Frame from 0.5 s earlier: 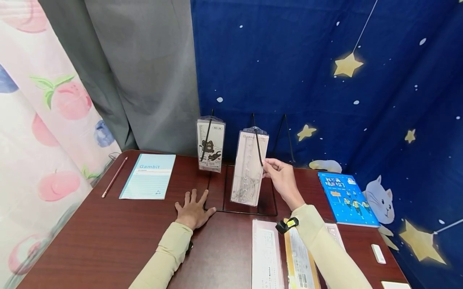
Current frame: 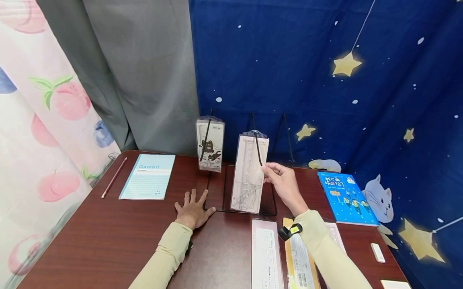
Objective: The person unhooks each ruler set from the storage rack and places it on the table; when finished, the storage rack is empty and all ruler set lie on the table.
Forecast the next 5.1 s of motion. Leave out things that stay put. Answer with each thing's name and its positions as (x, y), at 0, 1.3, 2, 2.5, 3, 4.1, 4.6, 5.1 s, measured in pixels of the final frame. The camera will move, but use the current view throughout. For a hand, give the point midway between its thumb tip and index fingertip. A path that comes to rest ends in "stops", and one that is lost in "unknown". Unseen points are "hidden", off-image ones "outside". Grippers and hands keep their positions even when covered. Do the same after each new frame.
clear pale pink ruler set: (250, 173) (250, 191) (250, 204) (250, 212) (244, 229) (234, 257) stops
right hand: (257, 168) (260, 186) (261, 198) (263, 206) (256, 222) (243, 253) (251, 228) (262, 201)

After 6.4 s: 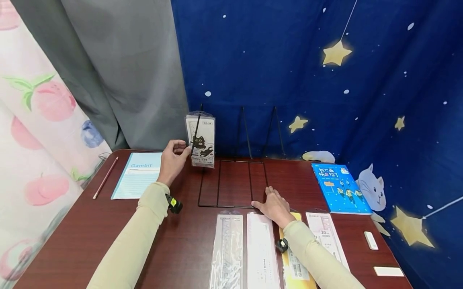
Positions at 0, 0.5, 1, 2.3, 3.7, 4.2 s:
black cat ruler set: (201, 140) (202, 142) (203, 149) (201, 172) (195, 197) (192, 203)
left hand: (183, 146) (186, 144) (186, 149) (186, 172) (179, 195) (175, 202)

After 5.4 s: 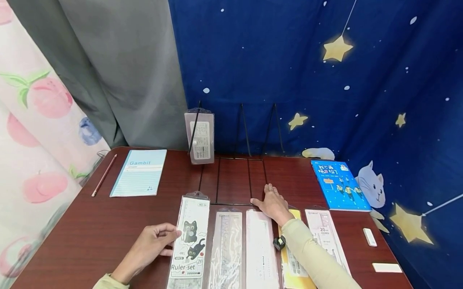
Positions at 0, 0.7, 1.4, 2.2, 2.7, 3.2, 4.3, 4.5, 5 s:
black cat ruler set: (190, 242) (188, 249) (186, 253) stops
frosted ruler set with white label: (200, 137) (200, 137) (200, 137) (200, 137) (202, 139) (201, 150) (197, 169) (196, 171) (194, 180)
left hand: (176, 234) (175, 244) (177, 203) (184, 139) (188, 141) (186, 149) (186, 167) (186, 170) (184, 178)

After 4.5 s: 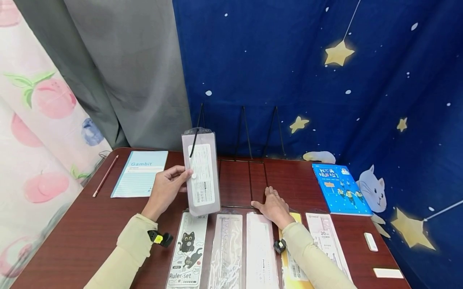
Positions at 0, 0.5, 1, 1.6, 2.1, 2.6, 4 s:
frosted ruler set with white label: (201, 173) (200, 180) (199, 187) (195, 198) (194, 203) (191, 208) (150, 244)
left hand: (187, 172) (186, 180) (184, 187) (181, 198) (179, 202) (175, 206) (140, 237)

